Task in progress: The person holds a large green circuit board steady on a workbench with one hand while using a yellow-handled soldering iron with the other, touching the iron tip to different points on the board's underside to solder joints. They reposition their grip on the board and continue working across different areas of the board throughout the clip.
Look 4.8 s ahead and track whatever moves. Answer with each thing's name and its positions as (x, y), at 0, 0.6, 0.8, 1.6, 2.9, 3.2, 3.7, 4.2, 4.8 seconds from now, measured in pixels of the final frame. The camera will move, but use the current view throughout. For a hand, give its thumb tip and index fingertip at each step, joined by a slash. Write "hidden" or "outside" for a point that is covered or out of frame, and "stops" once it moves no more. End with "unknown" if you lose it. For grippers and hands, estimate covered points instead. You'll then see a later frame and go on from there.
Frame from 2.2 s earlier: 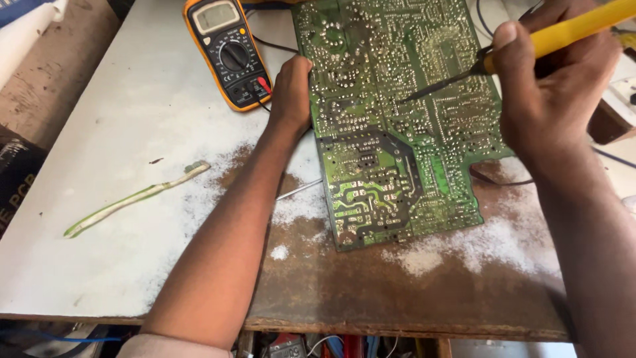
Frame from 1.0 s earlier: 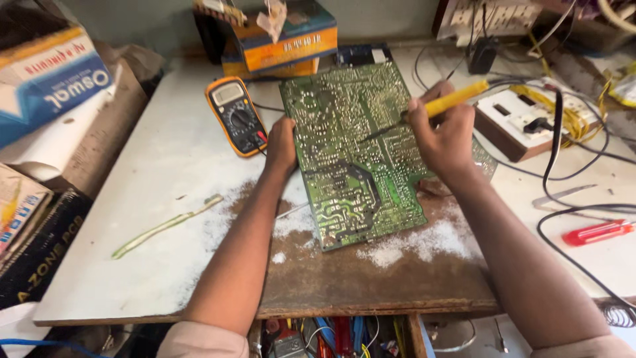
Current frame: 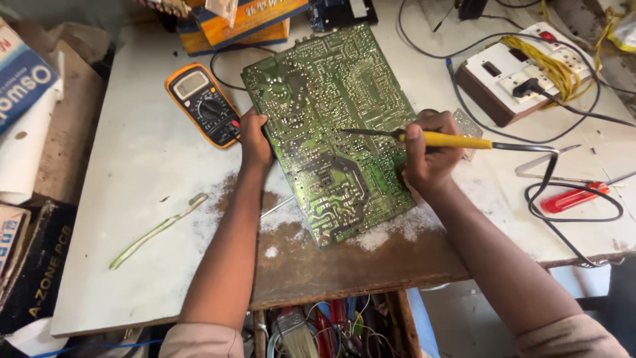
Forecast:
yellow-handled soldering iron: (423, 138) (437, 145) (439, 144) (424, 146) (411, 147) (412, 147) (410, 138) (376, 72) (389, 83)
large green circuit board: (333, 132) (342, 141) stops
left hand: (261, 118)/(276, 108) (269, 127)/(282, 125) (268, 125)/(280, 125) (266, 114)/(285, 123) (269, 114)/(286, 124) (270, 113)/(286, 124) (271, 114)/(287, 119) (271, 118)/(285, 118) (268, 119)/(283, 124)
right hand: (413, 126)/(421, 130) (425, 132)/(432, 133) (426, 130)/(432, 133) (415, 139)/(421, 135) (399, 142)/(411, 135) (399, 144)/(410, 135) (393, 134)/(405, 132) (351, 84)/(371, 84) (361, 88)/(377, 92)

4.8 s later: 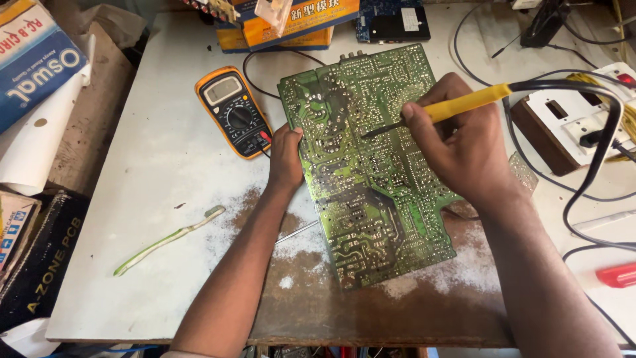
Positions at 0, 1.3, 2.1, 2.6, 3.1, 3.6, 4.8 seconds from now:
yellow-handled soldering iron: (439, 111) (453, 133) (455, 136) (458, 136) (497, 125) (466, 137) (456, 151)
left hand: (296, 127)/(310, 133) (285, 116)/(253, 83) (316, 146)/(334, 102) (320, 144)/(334, 104) (320, 145)/(334, 108) (320, 147)/(336, 112) (323, 145)/(338, 125)
right hand: (406, 113)/(422, 119) (430, 123)/(439, 127) (432, 127)/(444, 129) (434, 125)/(445, 132) (479, 112)/(483, 124) (445, 125)/(455, 134) (434, 137)/(445, 141)

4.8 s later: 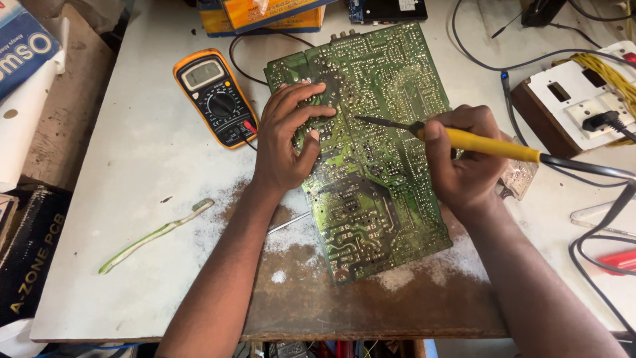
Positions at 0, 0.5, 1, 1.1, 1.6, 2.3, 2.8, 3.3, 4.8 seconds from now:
yellow-handled soldering iron: (453, 137) (446, 135) (450, 132) (449, 132) (461, 131) (472, 107) (458, 150) (491, 178) (507, 206)
right hand: (431, 123)/(443, 127) (424, 121)/(438, 128) (426, 117)/(440, 123) (428, 116)/(440, 124) (436, 115)/(451, 121) (451, 96)/(469, 97) (439, 140)/(458, 130) (483, 174)/(499, 173) (496, 212)/(518, 191)

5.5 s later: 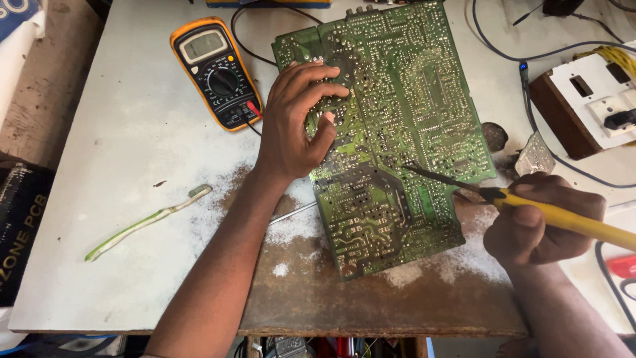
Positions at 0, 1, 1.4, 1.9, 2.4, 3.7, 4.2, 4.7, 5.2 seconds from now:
yellow-handled soldering iron: (537, 210) (588, 132) (604, 134) (521, 176) (512, 174) (494, 183) (491, 185) stops
right hand: (534, 213)/(547, 195) (577, 136)/(586, 129) (575, 136)/(585, 132) (529, 186)/(527, 167) (511, 177)/(514, 167) (485, 183)/(498, 168) (481, 184)/(496, 168) stops

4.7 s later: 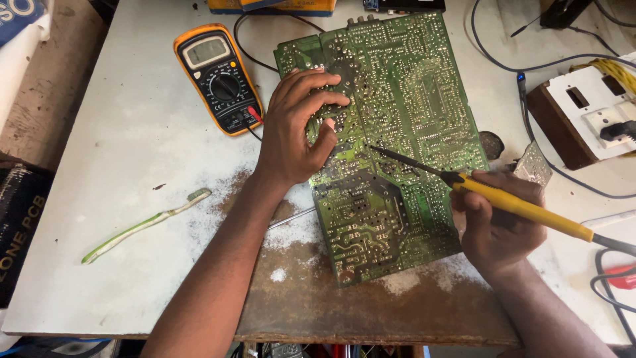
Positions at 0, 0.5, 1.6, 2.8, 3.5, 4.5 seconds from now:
yellow-handled soldering iron: (485, 192) (486, 192) (485, 193) (472, 207) (475, 207) (478, 200)
right hand: (474, 195)/(493, 178) (476, 192)/(492, 178) (475, 197)/(494, 181) (453, 208)/(482, 189) (459, 209)/(485, 190) (463, 201)/(487, 187)

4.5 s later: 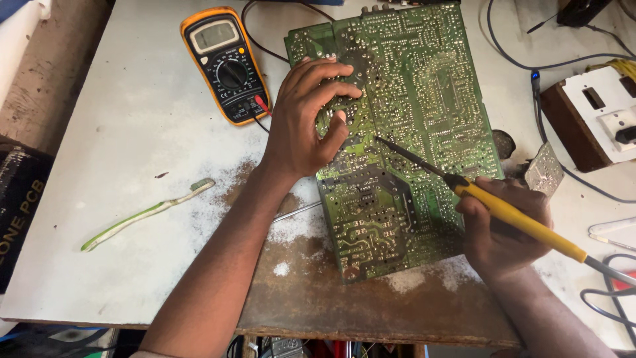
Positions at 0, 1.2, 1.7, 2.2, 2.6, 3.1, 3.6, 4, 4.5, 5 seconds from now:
yellow-handled soldering iron: (485, 200) (481, 204) (478, 204) (487, 192) (518, 126) (511, 133) (521, 128) (512, 141) (501, 155) (486, 85)
right hand: (470, 200)/(495, 187) (469, 207)/(496, 192) (465, 207)/(489, 189) (475, 193)/(497, 182) (487, 122)/(500, 122) (481, 118)/(497, 123) (518, 118)/(524, 122) (499, 126)/(509, 128) (481, 143)/(493, 138) (453, 78)/(467, 86)

